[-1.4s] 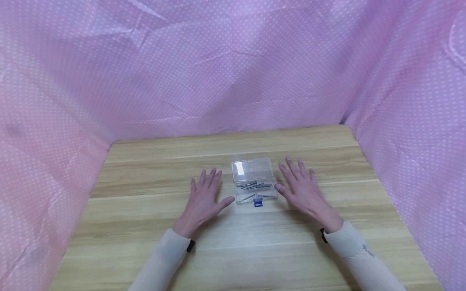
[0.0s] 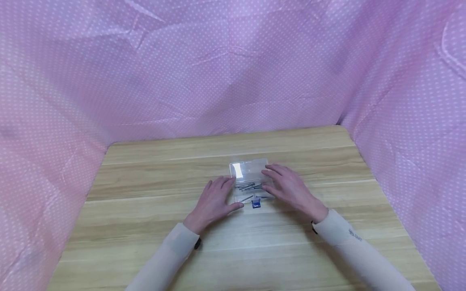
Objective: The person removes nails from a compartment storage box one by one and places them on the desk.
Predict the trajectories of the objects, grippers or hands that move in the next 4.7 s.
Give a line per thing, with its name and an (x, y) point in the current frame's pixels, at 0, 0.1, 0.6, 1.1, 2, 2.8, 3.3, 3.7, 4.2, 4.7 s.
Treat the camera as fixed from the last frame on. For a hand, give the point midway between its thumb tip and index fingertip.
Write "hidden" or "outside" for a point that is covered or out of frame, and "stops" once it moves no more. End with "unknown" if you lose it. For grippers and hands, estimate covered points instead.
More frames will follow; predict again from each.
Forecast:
metal nail: hidden hidden hidden hidden hidden hidden (257, 183) (262, 179) (264, 176) (275, 173)
right hand: (261, 181) (261, 182) (257, 185) (255, 187) (255, 187) (256, 188) (257, 187) (261, 182) (270, 178) (280, 174)

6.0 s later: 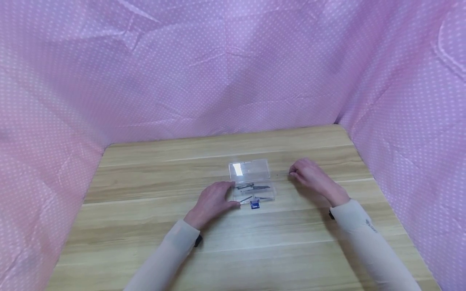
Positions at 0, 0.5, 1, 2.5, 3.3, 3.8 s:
right hand: (291, 175) (289, 177) (289, 177) (276, 178) (261, 186) (257, 188)

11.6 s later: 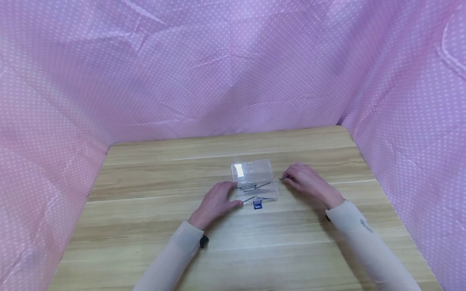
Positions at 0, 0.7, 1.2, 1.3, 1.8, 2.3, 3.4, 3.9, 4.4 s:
right hand: (284, 181) (283, 181) (283, 181) (283, 181) (283, 181) (283, 181) (275, 179) (269, 182) (264, 185)

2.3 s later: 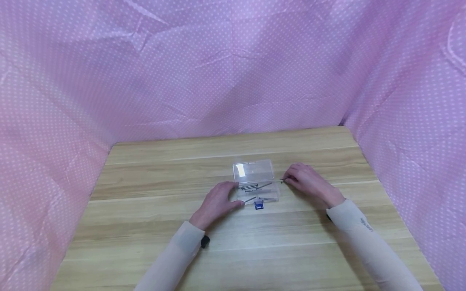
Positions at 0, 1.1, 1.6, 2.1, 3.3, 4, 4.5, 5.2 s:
right hand: (285, 181) (277, 180) (271, 182) (265, 185) (259, 190) stops

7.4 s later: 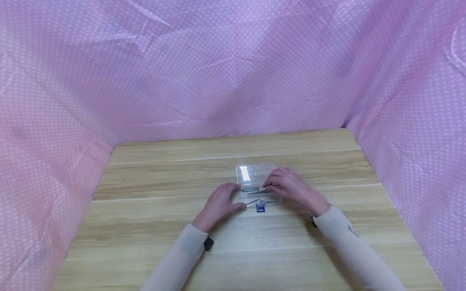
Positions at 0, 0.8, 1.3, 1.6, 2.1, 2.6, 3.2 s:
metal nail: (267, 188) (278, 186) (285, 185) (289, 184) stops
right hand: (266, 190) (276, 189) (282, 188) (286, 187) stops

